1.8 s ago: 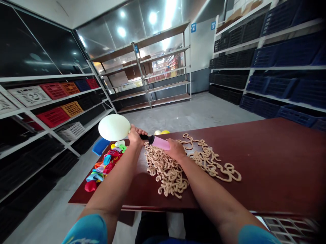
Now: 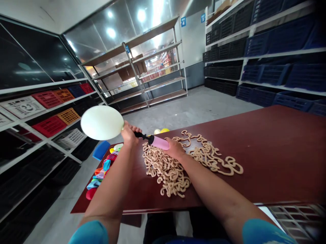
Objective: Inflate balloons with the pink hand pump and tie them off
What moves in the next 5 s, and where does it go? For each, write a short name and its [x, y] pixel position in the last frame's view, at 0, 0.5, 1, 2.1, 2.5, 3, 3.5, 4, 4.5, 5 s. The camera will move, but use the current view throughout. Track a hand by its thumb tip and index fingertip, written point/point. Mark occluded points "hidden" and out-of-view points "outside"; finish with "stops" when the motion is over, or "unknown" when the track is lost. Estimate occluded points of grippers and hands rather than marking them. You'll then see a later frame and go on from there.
white balloon: [102, 123] [65, 117] [103, 125] [111, 121] [71, 108] [104, 118] [82, 106] [103, 119] [76, 111] [106, 121]
left hand: [126, 120]/[129, 130] [105, 114]/[105, 125] [128, 122]/[131, 132] [134, 120]/[137, 129] [110, 110]/[110, 119] [130, 117]/[132, 126] [114, 109]/[117, 118] [129, 118]/[132, 127] [112, 111]/[115, 121] [132, 120]/[134, 129]

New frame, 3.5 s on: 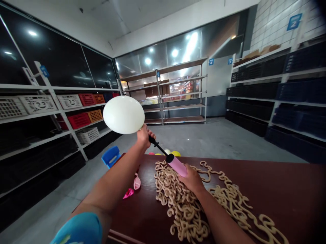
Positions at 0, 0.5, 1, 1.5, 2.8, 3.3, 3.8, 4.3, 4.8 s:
white balloon: [124, 115] [134, 129] [118, 117] [135, 131] [126, 125] [124, 131] [117, 123] [128, 130] [117, 127]
left hand: [146, 122]/[145, 131] [154, 133]/[155, 142] [144, 124]/[143, 133] [156, 136]/[157, 145] [149, 131]/[148, 139] [146, 133]/[147, 141] [144, 129]/[143, 137] [150, 135]/[150, 143] [145, 133]/[144, 140]

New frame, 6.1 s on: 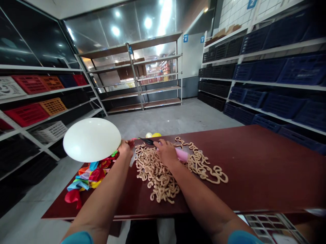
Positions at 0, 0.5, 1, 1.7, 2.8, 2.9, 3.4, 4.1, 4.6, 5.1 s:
white balloon: [92, 140] [127, 129] [168, 127] [167, 124] [124, 131] [126, 129] [129, 129] [132, 128] [136, 131] [141, 128]
beige string piece: hidden hidden hidden hidden [149, 148] [150, 146] [148, 144] [135, 145] [135, 137] [142, 141]
left hand: [127, 140]/[128, 142] [148, 146]/[145, 153] [160, 156]/[157, 159] [151, 148]/[151, 153] [127, 143]/[128, 147] [127, 143]/[129, 147] [129, 143]/[131, 147] [135, 144]/[138, 149] [140, 146]/[142, 150] [140, 146]/[142, 150]
right hand: [160, 150]/[156, 144] [151, 153]/[150, 147] unknown

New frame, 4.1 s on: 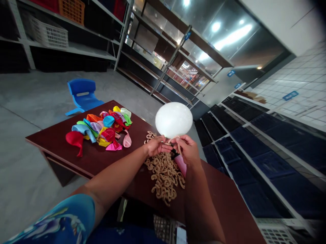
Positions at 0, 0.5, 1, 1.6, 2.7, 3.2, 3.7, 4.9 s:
white balloon: [174, 120] [171, 124] [183, 128] [191, 136] [188, 128] [178, 131] [175, 128] [178, 128]
beige string piece: [174, 140] [185, 136] [180, 141] [170, 134] [169, 146] [166, 143] [168, 144] [169, 145]
left hand: [165, 136]/[165, 141] [165, 138]/[164, 143] [169, 140]/[168, 145] [171, 144]/[168, 148] [170, 141]/[168, 143] [165, 138]/[163, 144] [167, 143]/[165, 147] [167, 142]/[165, 146]
right hand: [177, 138]/[177, 140] [197, 137]/[197, 137] [187, 142]/[187, 142] [174, 127]/[174, 122] [169, 144]/[167, 145] [170, 149]/[167, 147] [171, 147]/[170, 147] [174, 146]/[172, 144]

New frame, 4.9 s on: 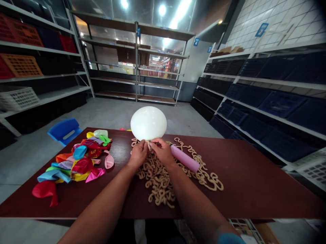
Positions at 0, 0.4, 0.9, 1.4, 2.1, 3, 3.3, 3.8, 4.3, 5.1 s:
white balloon: [149, 123] [148, 123] [149, 122] [144, 129] [151, 118] [164, 120] [164, 120] hidden hidden hidden
red balloon: hidden hidden hidden hidden hidden hidden hidden [114, 132] [150, 152] [132, 144]
beige string piece: [149, 145] [148, 145] [148, 145] [157, 147] [153, 140] [160, 128] hidden hidden hidden hidden
left hand: [147, 143]/[148, 148] [146, 143]/[147, 147] [146, 143]/[147, 148] [156, 149]/[153, 156] [152, 140]/[151, 146] [135, 134]/[134, 132] [104, 149]/[106, 144] [116, 133]/[116, 133] [150, 148]/[149, 149] [132, 136]/[135, 134]
right hand: [152, 143]/[151, 142] [151, 144]/[150, 144] [152, 143]/[150, 145] [161, 140]/[160, 140] [160, 141]/[157, 139] [154, 145]/[154, 140] [154, 145]/[153, 141] [152, 145]/[150, 141] [154, 143]/[151, 143] [166, 143]/[163, 140]

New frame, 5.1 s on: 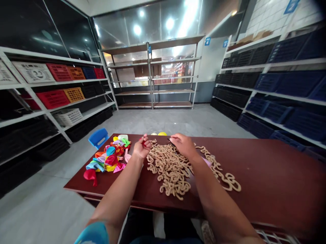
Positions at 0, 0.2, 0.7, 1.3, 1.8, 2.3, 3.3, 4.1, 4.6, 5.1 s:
pink hand pump: [205, 161] [183, 151] [165, 153] [158, 151] [155, 147] [165, 142] [170, 141] [169, 142] [167, 141] [163, 143]
red balloon: [145, 144] [133, 142] [134, 146] [134, 146] [133, 145] [132, 140] [134, 117] hidden hidden hidden
left hand: [145, 137]/[147, 136] [139, 136]/[140, 135] [140, 139]/[139, 135] [143, 138]/[142, 135] [135, 136]/[139, 142] [137, 127]/[138, 138] [146, 117]/[145, 127] unknown
right hand: [172, 141]/[171, 139] [186, 154]/[189, 150] [176, 160]/[174, 150] [170, 158]/[169, 147] [164, 154]/[163, 144] [168, 152]/[171, 142] [168, 151]/[172, 145] [169, 150]/[174, 144] [165, 149]/[170, 144] [165, 151]/[170, 146]

